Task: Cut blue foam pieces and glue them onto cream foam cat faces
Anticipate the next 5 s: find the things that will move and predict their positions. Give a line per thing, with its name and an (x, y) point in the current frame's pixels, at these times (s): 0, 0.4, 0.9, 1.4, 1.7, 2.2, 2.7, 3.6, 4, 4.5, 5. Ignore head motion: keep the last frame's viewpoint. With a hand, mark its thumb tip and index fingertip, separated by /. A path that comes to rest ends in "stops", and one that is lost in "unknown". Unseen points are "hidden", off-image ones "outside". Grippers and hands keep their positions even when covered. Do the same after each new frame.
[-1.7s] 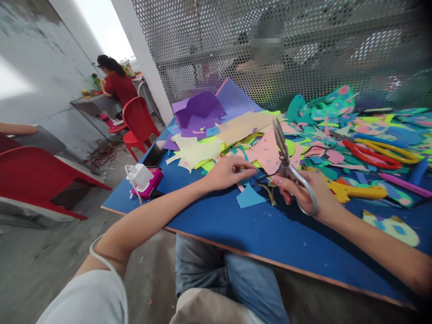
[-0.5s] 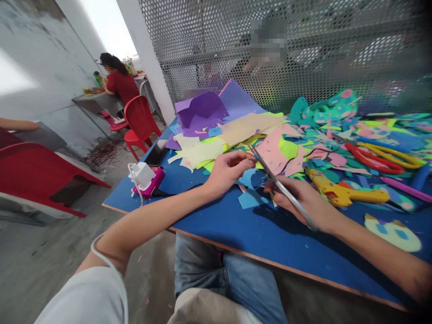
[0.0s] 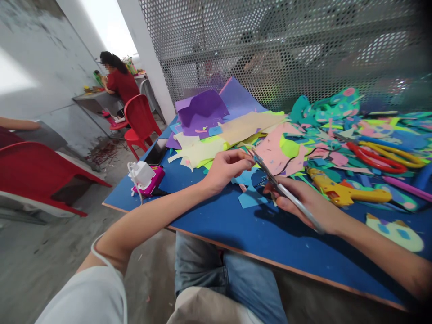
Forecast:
small blue foam piece: (254, 160) (255, 162) (255, 162) (253, 159) (252, 157) (254, 161) (254, 160) (256, 163) (255, 160) (248, 149) (257, 162)
left hand: (254, 164)/(251, 166) (254, 166)/(250, 167) (256, 167)/(250, 168) (256, 160)/(250, 164) (255, 155)/(250, 160) (254, 165)/(253, 166) (258, 162)/(250, 166) (261, 167)/(254, 168) (260, 164)/(250, 167) (252, 150)/(243, 156) (263, 161)/(255, 163)
right hand: (271, 200)/(267, 195) (270, 200)/(268, 196) (273, 201)/(272, 199) (270, 198)/(276, 201) (269, 196)/(276, 200) (271, 202)/(268, 196) (272, 200)/(277, 202) (273, 200)/(276, 201) (272, 199)/(283, 203) (271, 196)/(274, 197) (270, 196)/(273, 199)

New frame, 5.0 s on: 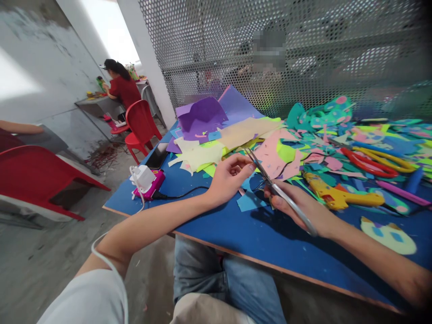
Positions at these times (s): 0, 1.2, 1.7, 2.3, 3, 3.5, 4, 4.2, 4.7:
silver metal scissors: (275, 186) (304, 164) (281, 171) (288, 167) (297, 163) (294, 165) (292, 166) (291, 165) (296, 164)
small blue foam piece: (254, 167) (253, 166) (262, 185) (265, 182) stops
left hand: (260, 165)/(252, 167) (257, 170)/(248, 173) (263, 190)/(257, 189) (267, 189)/(261, 186) (260, 184)/(256, 187) (265, 185)/(263, 185) (261, 185)/(261, 184) (262, 184)/(260, 183) (267, 184)/(261, 183)
right hand: (267, 199)/(271, 202) (280, 179)/(282, 186) (263, 196)/(268, 181) (265, 190)/(271, 179) (268, 181)/(277, 174) (265, 183)/(274, 177) (266, 185)/(273, 178) (266, 185)/(273, 177) (268, 181)/(275, 174)

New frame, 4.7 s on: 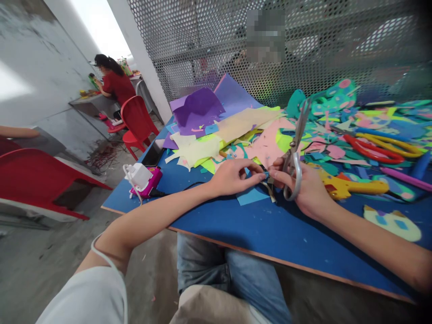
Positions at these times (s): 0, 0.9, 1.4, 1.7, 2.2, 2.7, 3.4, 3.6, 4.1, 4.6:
silver metal scissors: (296, 154) (290, 157) (284, 167) (276, 174) (270, 183) (271, 182) (257, 159) stops
small blue foam piece: (267, 175) (264, 175) (254, 159) (248, 155) (248, 159) (250, 159) (252, 158) (259, 167) (269, 178) (265, 172)
left hand: (266, 177)/(260, 176) (265, 177)/(260, 178) (257, 160)/(252, 164) (250, 155)/(245, 160) (251, 158)/(244, 161) (251, 159)/(244, 162) (253, 155)/(254, 160) (261, 165)/(260, 169) (267, 173)/(267, 181) (267, 172)/(262, 176)
right hand: (267, 173)/(274, 166) (264, 180)/(272, 171) (270, 182)/(274, 178) (269, 188)/(280, 189) (272, 199)/(275, 194) (265, 197)/(278, 198) (278, 163)/(275, 155) (277, 168)/(274, 163) (276, 178)/(274, 180) (280, 170)/(274, 171)

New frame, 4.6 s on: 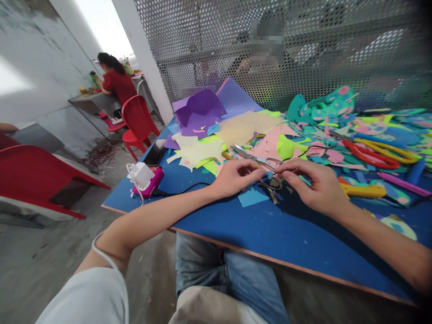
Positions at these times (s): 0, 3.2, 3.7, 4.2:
cream foam cat face: (397, 226) hidden (264, 219) (264, 219)
left hand: (269, 173)/(264, 178) (264, 182)/(261, 186) (259, 161)/(259, 165) (262, 215)/(259, 217)

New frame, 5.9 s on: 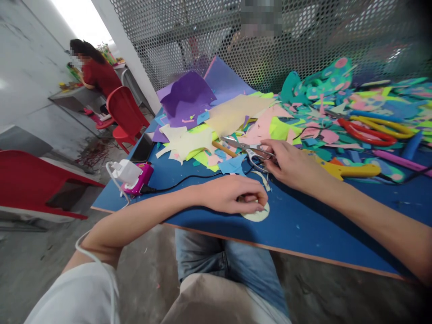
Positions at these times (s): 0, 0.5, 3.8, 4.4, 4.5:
silver metal scissors: (251, 151) (264, 142) hidden hidden hidden
blue pen: (412, 148) (412, 148) (319, 124) (270, 171) (270, 170)
left hand: (264, 211)/(259, 210) (247, 159)/(241, 154) (238, 188)/(239, 182) (224, 196)/(235, 189) (223, 198)/(234, 190)
right hand: (265, 159)/(260, 144) (272, 152)/(272, 141) (299, 147)/(287, 142) (248, 163)/(252, 173) (251, 161)/(250, 173)

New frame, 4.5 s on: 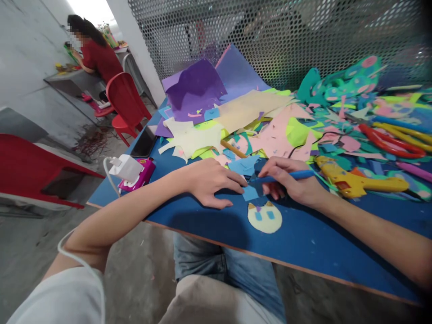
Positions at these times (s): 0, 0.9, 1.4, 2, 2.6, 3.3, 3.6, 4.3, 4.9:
blue pen: (283, 176) (285, 182) (280, 185) (275, 185) (283, 178) (283, 180) (284, 179) (288, 178) (285, 186)
right hand: (268, 167)/(263, 179) (252, 181)/(269, 188) (250, 181)/(267, 190) (248, 182)/(263, 190) (253, 177)/(269, 188) (252, 178)/(270, 187) (253, 177)/(275, 186) (257, 175)/(280, 184) (251, 188)/(269, 196)

